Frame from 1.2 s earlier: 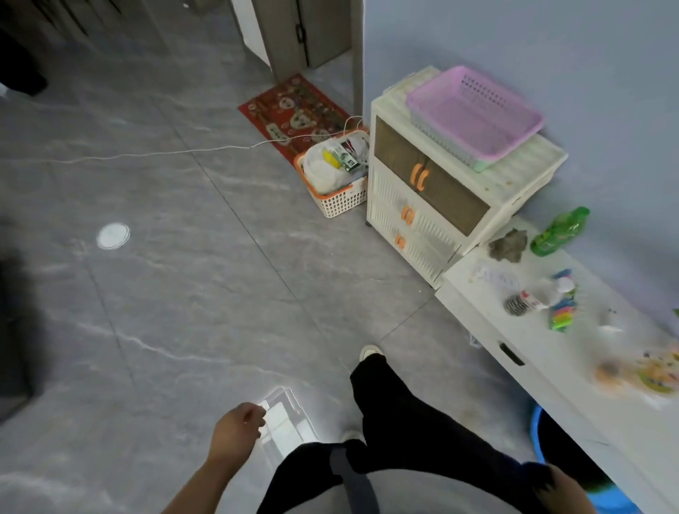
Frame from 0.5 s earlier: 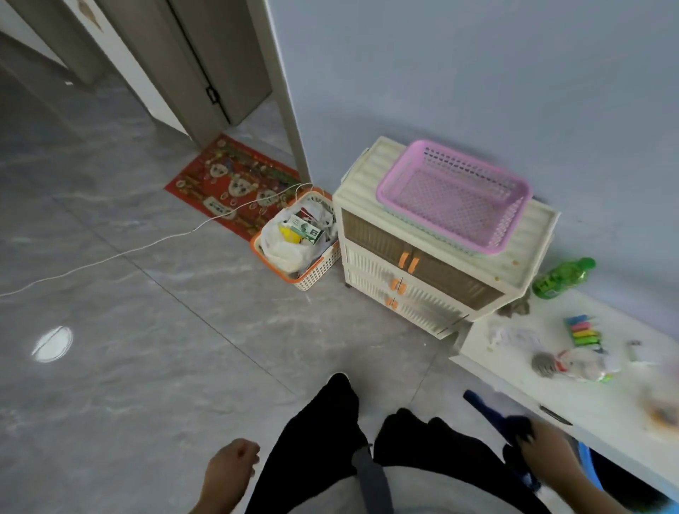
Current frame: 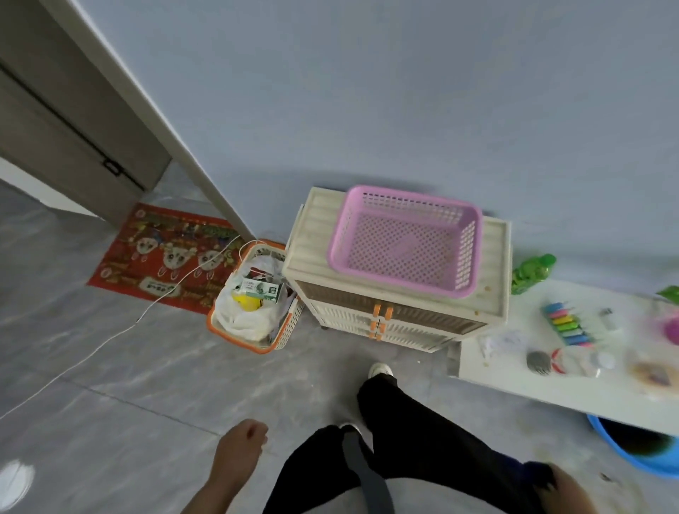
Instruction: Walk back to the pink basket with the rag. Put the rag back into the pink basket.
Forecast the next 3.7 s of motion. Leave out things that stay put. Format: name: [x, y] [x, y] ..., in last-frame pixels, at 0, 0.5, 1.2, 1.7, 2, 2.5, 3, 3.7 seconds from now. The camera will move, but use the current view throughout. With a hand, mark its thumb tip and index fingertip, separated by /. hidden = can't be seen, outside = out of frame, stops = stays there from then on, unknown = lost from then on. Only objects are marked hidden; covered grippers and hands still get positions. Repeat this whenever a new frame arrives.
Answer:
dark blue rag: [527, 479] [494, 378] [471, 237] [424, 227] [411, 239] [404, 239] stops
left hand: [263, 429]/[268, 443] [272, 366]/[275, 377] [338, 230]/[341, 231] [338, 231]/[341, 224] stops
right hand: outside [507, 385]/[494, 376] [488, 238]/[482, 222] [416, 233]/[413, 219] [392, 256]/[384, 233] [393, 263]/[392, 249] [397, 268]/[386, 253] [378, 260]/[384, 269]

